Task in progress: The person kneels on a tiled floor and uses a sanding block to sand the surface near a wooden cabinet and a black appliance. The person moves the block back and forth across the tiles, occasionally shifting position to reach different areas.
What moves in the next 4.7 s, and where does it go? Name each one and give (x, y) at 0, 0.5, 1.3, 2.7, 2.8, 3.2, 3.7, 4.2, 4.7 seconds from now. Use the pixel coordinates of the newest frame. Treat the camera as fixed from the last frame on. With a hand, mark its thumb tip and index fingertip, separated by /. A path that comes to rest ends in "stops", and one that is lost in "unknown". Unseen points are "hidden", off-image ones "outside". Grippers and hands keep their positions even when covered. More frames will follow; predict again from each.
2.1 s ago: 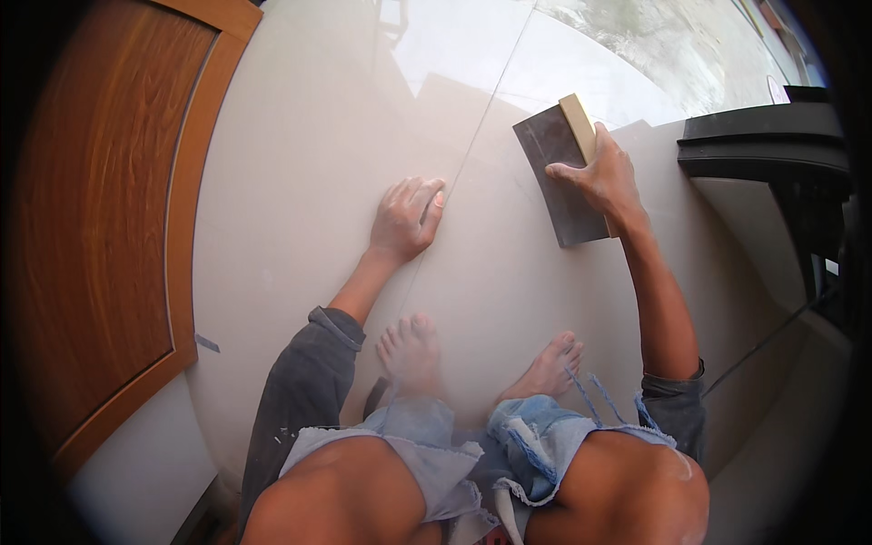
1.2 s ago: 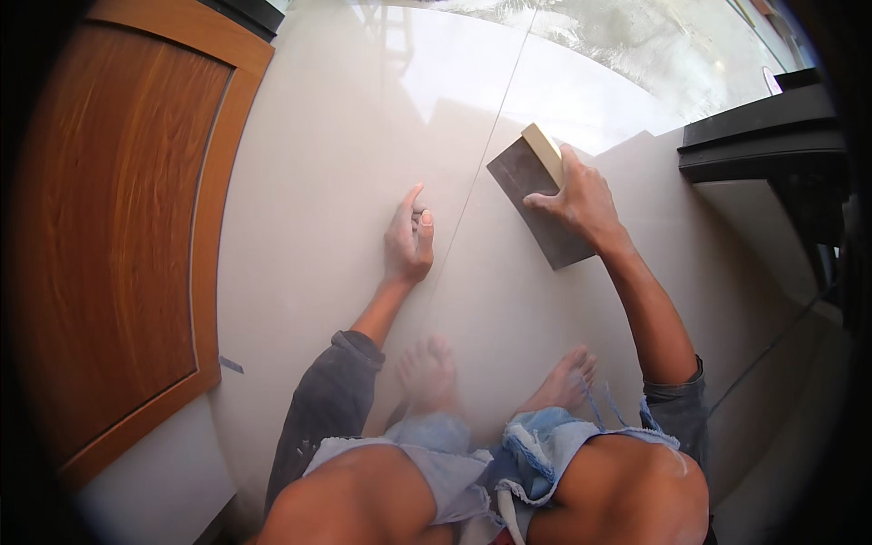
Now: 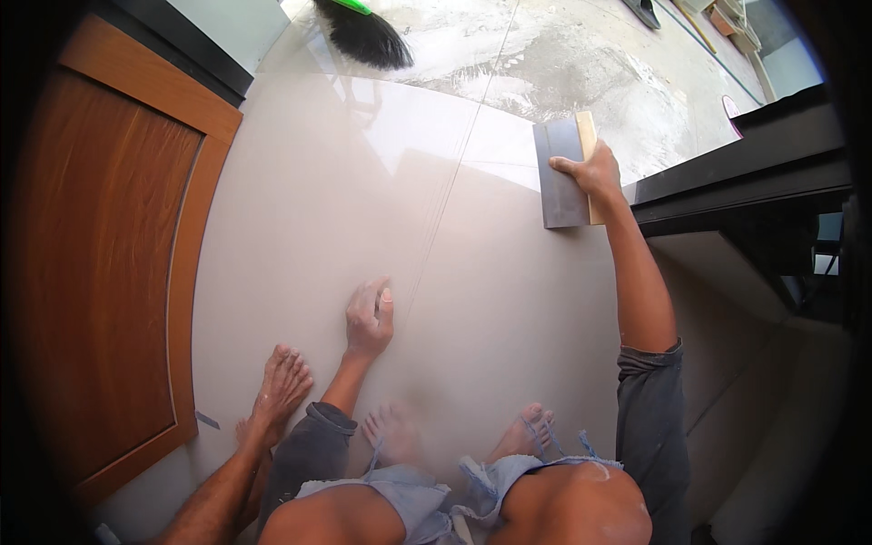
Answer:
wide metal scraper with wooden handle: (568, 170) (518, 312) (574, 319) (654, 326) (606, 311) (638, 323) (542, 328) (628, 396) (637, 375)
left hand: (385, 295)/(383, 280) (375, 288)/(369, 270) (470, 342)/(476, 310) (482, 338)/(491, 308) (480, 339)/(490, 309) (452, 348)/(466, 320) (456, 338)/(469, 312) (452, 341)/(466, 317) (452, 345)/(467, 317)
right hand: (552, 162)/(580, 152) (508, 318)/(540, 285) (618, 308)/(656, 300) (646, 305)/(669, 311) (611, 299)/(653, 296) (631, 308)/(665, 312) (546, 323)/(576, 303) (624, 395)/(620, 372) (634, 369)/(628, 347)

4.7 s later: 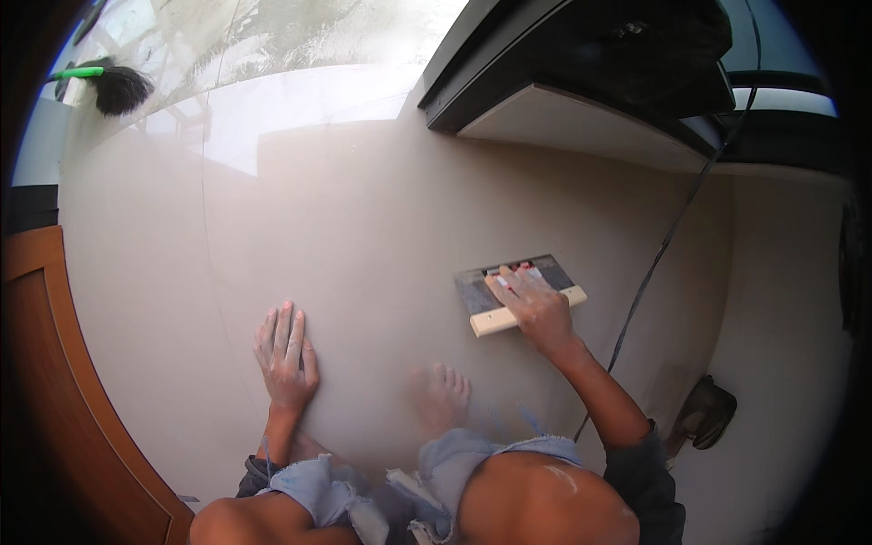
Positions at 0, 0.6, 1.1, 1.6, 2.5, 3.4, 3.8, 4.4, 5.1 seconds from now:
wide metal scraper with wooden handle: (519, 293) (519, 214) (508, 198) (512, 237) (493, 228) (501, 194) (374, 353) (550, 290) (560, 251)
left hand: (299, 343)/(296, 311) (301, 343)/(299, 311) (304, 343)/(301, 309) (303, 343)/(299, 310) (302, 344)/(296, 310) (303, 334)/(298, 303) (291, 321)/(281, 292) (297, 325)/(293, 297) (302, 324)/(297, 293)
right hand: (514, 286)/(492, 265) (518, 229)/(494, 200) (505, 216)/(479, 190) (518, 225)/(490, 198) (490, 227)/(465, 208) (482, 210)/(472, 183) (354, 358)/(350, 327) (543, 271)/(590, 263) (548, 229)/(595, 225)

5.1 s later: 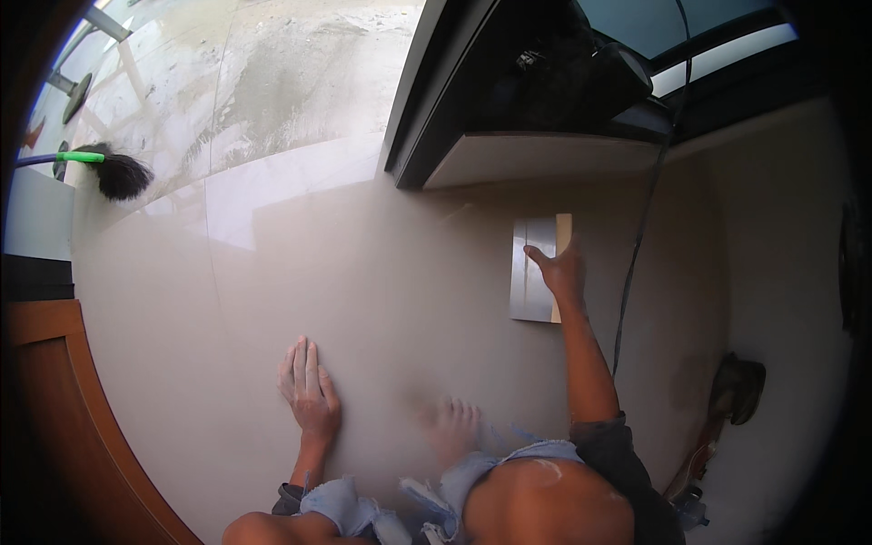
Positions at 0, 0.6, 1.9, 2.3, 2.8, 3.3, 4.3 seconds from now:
wide metal scraper with wooden handle: (541, 268) (548, 251) (573, 237) (563, 242) (561, 235) (570, 236) (501, 268)
right hand: (524, 252)/(570, 237) (534, 233)/(573, 226) (549, 223)/(570, 205) (546, 228)/(568, 212) (545, 223)/(572, 206) (545, 222)/(577, 203) (474, 256)/(522, 221)

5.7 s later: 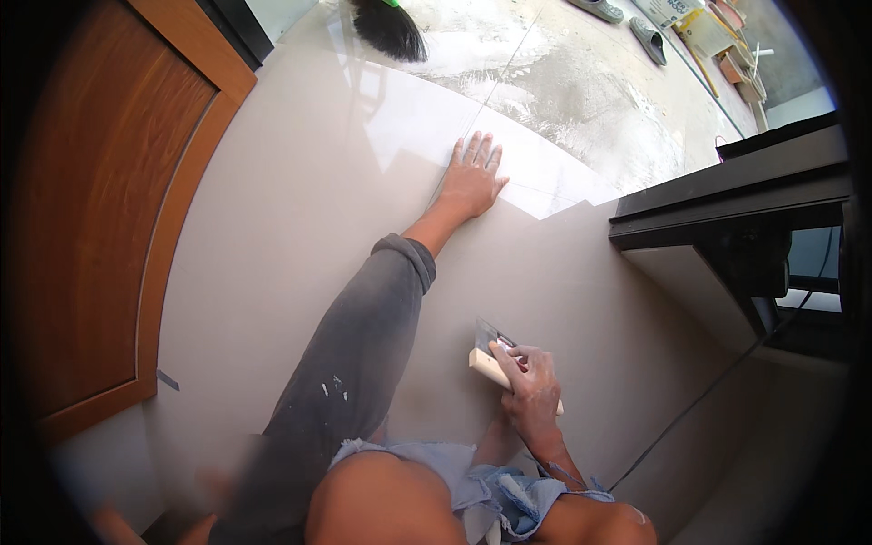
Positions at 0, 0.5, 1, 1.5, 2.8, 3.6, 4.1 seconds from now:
wide metal scraper with wooden handle: (512, 364) (546, 257) (545, 179) (569, 187) (515, 171) (564, 202) (545, 254)
left hand: (506, 188)/(501, 159) (322, 321)/(314, 289) (321, 320)/(314, 293) (313, 318)/(306, 290) (305, 315)/(298, 286) stops
right hand: (512, 378)/(500, 347) (541, 272)/(522, 240) (536, 197)/(517, 162) (560, 199)/(546, 164) (506, 178)/(495, 149) (555, 214)/(543, 184) (549, 249)/(534, 219)

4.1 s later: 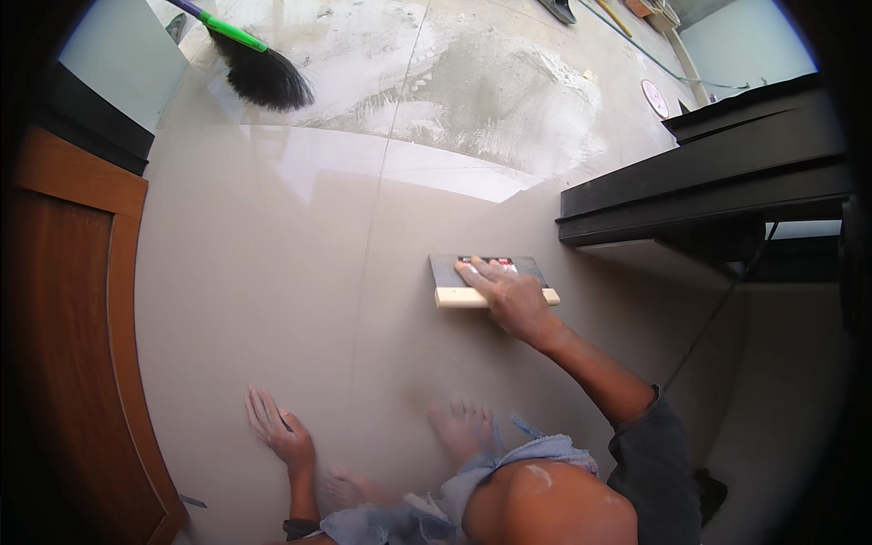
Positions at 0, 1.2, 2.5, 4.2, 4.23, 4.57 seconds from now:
wide metal scraper with wooden handle: (492, 281) (342, 272) (253, 302) (230, 233) (225, 222) (233, 233)
left hand: (281, 409)/(260, 387) (293, 467)/(267, 458) (341, 467)/(273, 464) (354, 474)/(284, 466) stops
right hand: (495, 273)/(469, 248) (355, 281)/(328, 255) (243, 294)/(223, 297) (214, 248)/(212, 198) (210, 247)/(213, 196) (218, 245)/(215, 196)

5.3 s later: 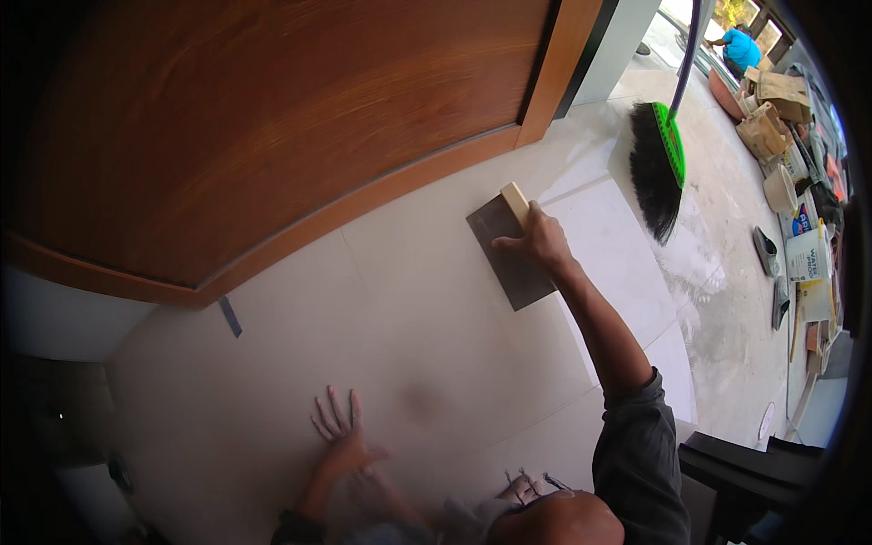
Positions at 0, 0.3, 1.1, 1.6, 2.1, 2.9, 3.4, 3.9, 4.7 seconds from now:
wide metal scraper with wooden handle: (512, 247) (482, 259) (531, 269) (618, 238) (635, 312) (637, 333) (655, 332) (655, 301) (630, 242)
left hand: (396, 458)/(344, 394) (397, 462)/(341, 396) (389, 457)/(336, 393) (395, 457)/(339, 390) (404, 400)/(382, 361) (394, 391)/(395, 364) (387, 391)/(389, 364) (383, 396)/(385, 368) (388, 404)/(390, 375)
right hand: (501, 242)/(529, 212) (469, 265)/(490, 222) (517, 273)/(542, 238) (605, 221)/(633, 222) (626, 296)/(652, 295) (632, 317)/(662, 316) (652, 315)/(677, 315) (645, 285)/(665, 292) (621, 224)/(643, 228)

